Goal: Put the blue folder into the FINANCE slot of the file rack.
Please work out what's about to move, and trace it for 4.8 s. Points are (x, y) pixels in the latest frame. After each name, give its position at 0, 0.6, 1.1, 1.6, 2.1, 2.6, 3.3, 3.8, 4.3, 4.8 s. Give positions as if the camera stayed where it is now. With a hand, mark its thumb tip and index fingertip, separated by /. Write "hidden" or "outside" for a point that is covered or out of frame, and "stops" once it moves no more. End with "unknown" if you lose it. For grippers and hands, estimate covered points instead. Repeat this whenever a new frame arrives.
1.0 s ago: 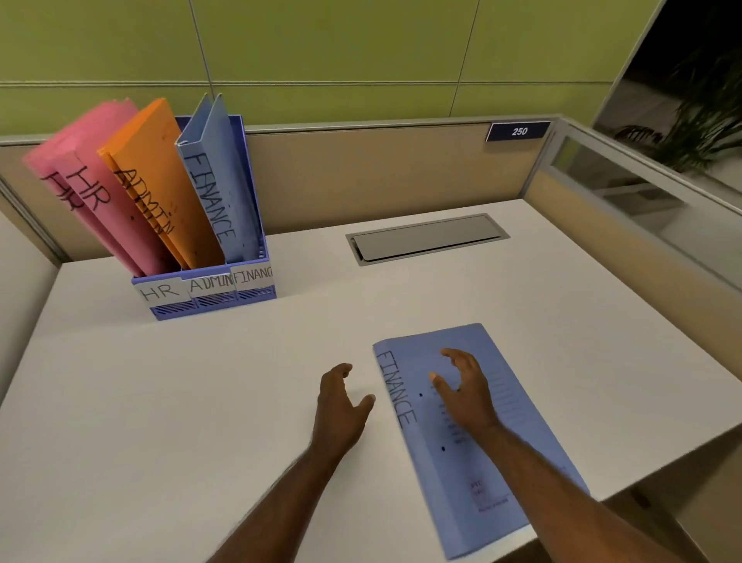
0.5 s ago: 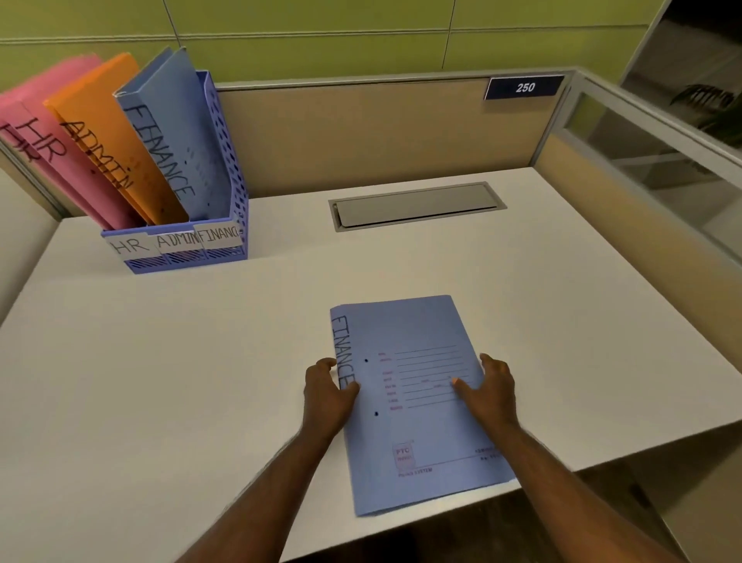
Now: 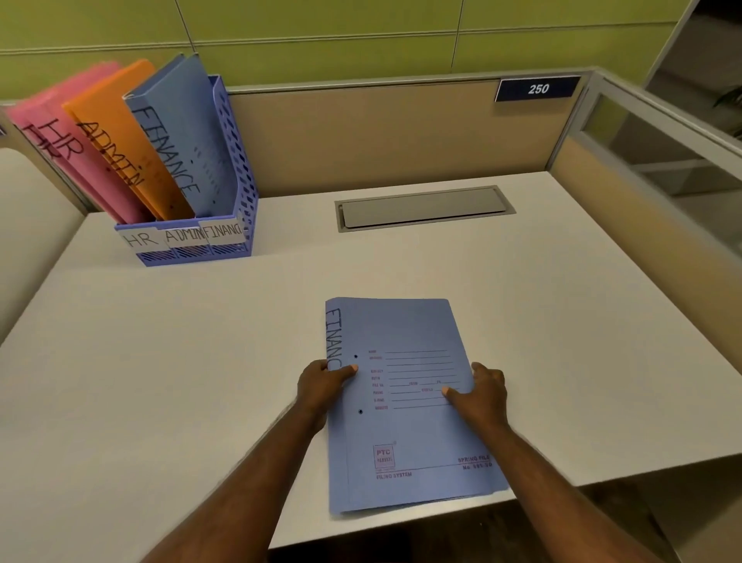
blue FINANCE folder: (405, 395) (389, 364) (297, 317) (212, 267) (93, 154) (76, 80) (112, 58) (125, 54) (146, 69) (169, 97)
left hand: (355, 367)/(346, 367) (343, 343)/(331, 327) (244, 293)/(251, 285) (167, 261)/(180, 253) (77, 172)/(85, 165) (109, 132)/(99, 123) (135, 98)/(123, 92) (159, 96)/(142, 91) (178, 107)/(162, 103) (196, 124)/(184, 122)
right hand: (443, 387)/(466, 372) (434, 330)/(447, 338) (347, 300)/(370, 291) (281, 260)/(307, 245) (170, 119)/(205, 95) outside outside (60, 2)/outside (98, 60)/outside (139, 86)/(139, 23)

